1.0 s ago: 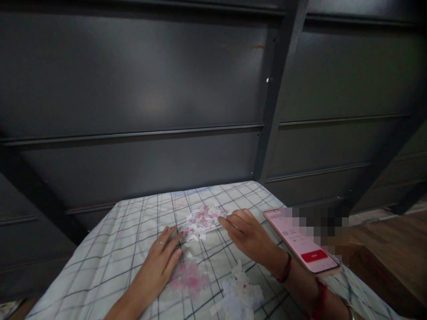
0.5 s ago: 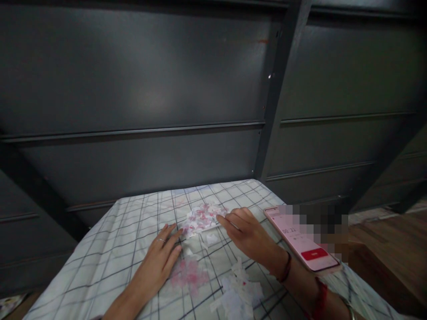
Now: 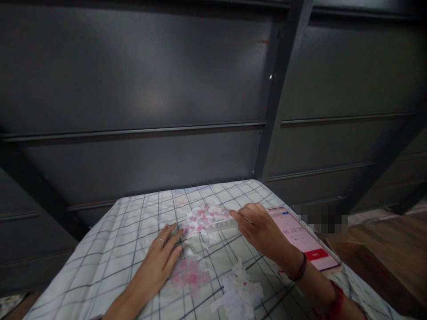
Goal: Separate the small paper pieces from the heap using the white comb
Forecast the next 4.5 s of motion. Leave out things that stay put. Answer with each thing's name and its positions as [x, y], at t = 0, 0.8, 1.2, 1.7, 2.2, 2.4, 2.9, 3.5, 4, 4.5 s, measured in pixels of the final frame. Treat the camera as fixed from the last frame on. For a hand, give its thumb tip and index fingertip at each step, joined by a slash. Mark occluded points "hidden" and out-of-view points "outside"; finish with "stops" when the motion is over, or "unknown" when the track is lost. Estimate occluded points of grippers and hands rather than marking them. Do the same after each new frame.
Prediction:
white plastic comb: [220, 224] [233, 234] [232, 230] [231, 225] [228, 228] [229, 233] [234, 238] [231, 223] [229, 224] [219, 229]
small white paper piece: [211, 239] [212, 248] [214, 249] [214, 249] [213, 249] [217, 253] [227, 264] [230, 269] stops
right hand: [240, 219]/[229, 215] [252, 220]/[241, 219] [253, 218]/[243, 216] [253, 217]/[241, 214] [248, 219]/[236, 214] [250, 221]/[238, 219] [249, 223]/[239, 224] [250, 216]/[241, 213] [246, 218]/[236, 215] [239, 226]/[227, 221]

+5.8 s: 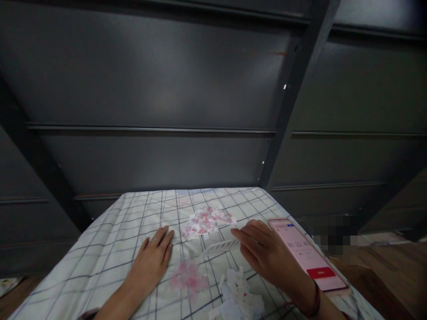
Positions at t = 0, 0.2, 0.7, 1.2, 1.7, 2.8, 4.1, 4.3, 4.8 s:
white plastic comb: [220, 248] [220, 236] [211, 241] [220, 236] [230, 235] [245, 255] [217, 236] [217, 233] [225, 235]
white paper piece with dots: hidden hidden hidden hidden hidden hidden [202, 240] [201, 244] [209, 247]
left hand: [168, 245]/[174, 234] [168, 245]/[174, 234] [166, 247]/[172, 235] [166, 248]/[172, 236] [164, 247]/[171, 237] [174, 232]/[172, 219] [174, 239]/[172, 225] stops
right hand: [245, 240]/[232, 233] [241, 240]/[229, 230] [236, 243]/[221, 236] [243, 235]/[229, 226] [250, 231]/[238, 223] [265, 235]/[252, 234] [239, 235]/[225, 230] [242, 236]/[227, 228] [249, 232]/[236, 225]

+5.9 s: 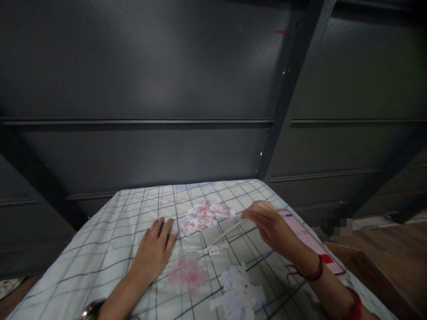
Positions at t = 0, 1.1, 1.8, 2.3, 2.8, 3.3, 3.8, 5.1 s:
white plastic comb: [226, 234] [247, 241] [237, 244] [230, 236] [215, 222] [219, 221] [217, 223] [221, 229]
right hand: [254, 217]/[241, 221] [267, 217]/[255, 222] [260, 219]/[247, 227] [256, 220]/[241, 225] [246, 224]/[227, 221] [250, 225]/[230, 221] [247, 225]/[229, 223] [252, 230]/[232, 228]

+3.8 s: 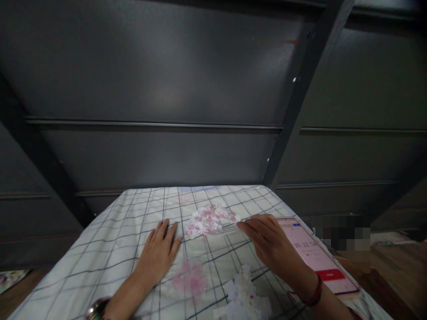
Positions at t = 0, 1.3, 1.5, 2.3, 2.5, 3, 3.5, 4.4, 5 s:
white plastic comb: [225, 228] [229, 235] [228, 244] [224, 236] [220, 232] [222, 233] [225, 237] [238, 227] [240, 235]
small white paper piece: hidden hidden hidden hidden hidden hidden [209, 241] [218, 249] [218, 249]
right hand: [256, 232]/[237, 229] [261, 238]/[241, 234] [262, 236]/[244, 235] [256, 236]/[235, 235] [254, 236]/[234, 234] [255, 235]/[236, 233] [260, 234]/[241, 237] [271, 228]/[252, 226] [274, 227]/[255, 227]

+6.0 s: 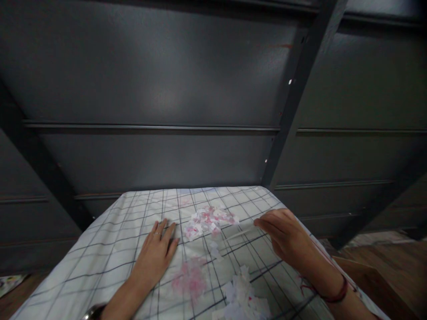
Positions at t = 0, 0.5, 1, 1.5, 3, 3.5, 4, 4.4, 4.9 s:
white plastic comb: [239, 234] [240, 237] [240, 234] [240, 227] [230, 232] [230, 233] [227, 233] [220, 239] [228, 244]
small pink paper piece: [216, 235] [216, 235] [216, 235] [215, 235] [211, 249] [211, 249] [211, 249] [210, 249] [207, 262]
right hand: [274, 227]/[254, 228] [273, 228]/[255, 230] [275, 227]/[254, 227] [275, 224]/[255, 221] [265, 232]/[243, 228] [264, 234]/[243, 230] [260, 235]/[239, 229] [255, 238]/[233, 236] [264, 237]/[245, 236]

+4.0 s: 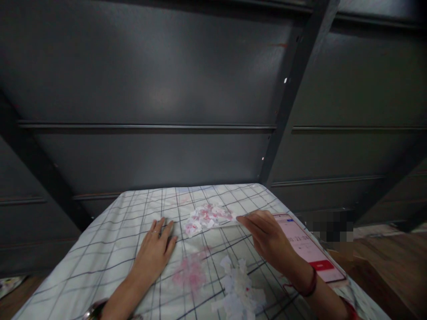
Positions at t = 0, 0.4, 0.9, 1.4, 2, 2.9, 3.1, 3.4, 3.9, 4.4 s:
white plastic comb: [224, 228] [218, 234] [226, 238] [224, 246] [220, 225] [220, 226] [219, 228] [218, 227] [219, 228] [226, 224]
small pink paper piece: [209, 243] [209, 243] [206, 255] [199, 261] hidden hidden hidden hidden hidden hidden
right hand: [256, 229]/[236, 224] [251, 232]/[230, 230] [259, 230]/[242, 230] [257, 235]/[239, 237] [249, 227]/[232, 223] [252, 228]/[232, 225] [251, 229]/[232, 228] [252, 229]/[232, 226] [251, 229]/[232, 228] [259, 227]/[239, 223]

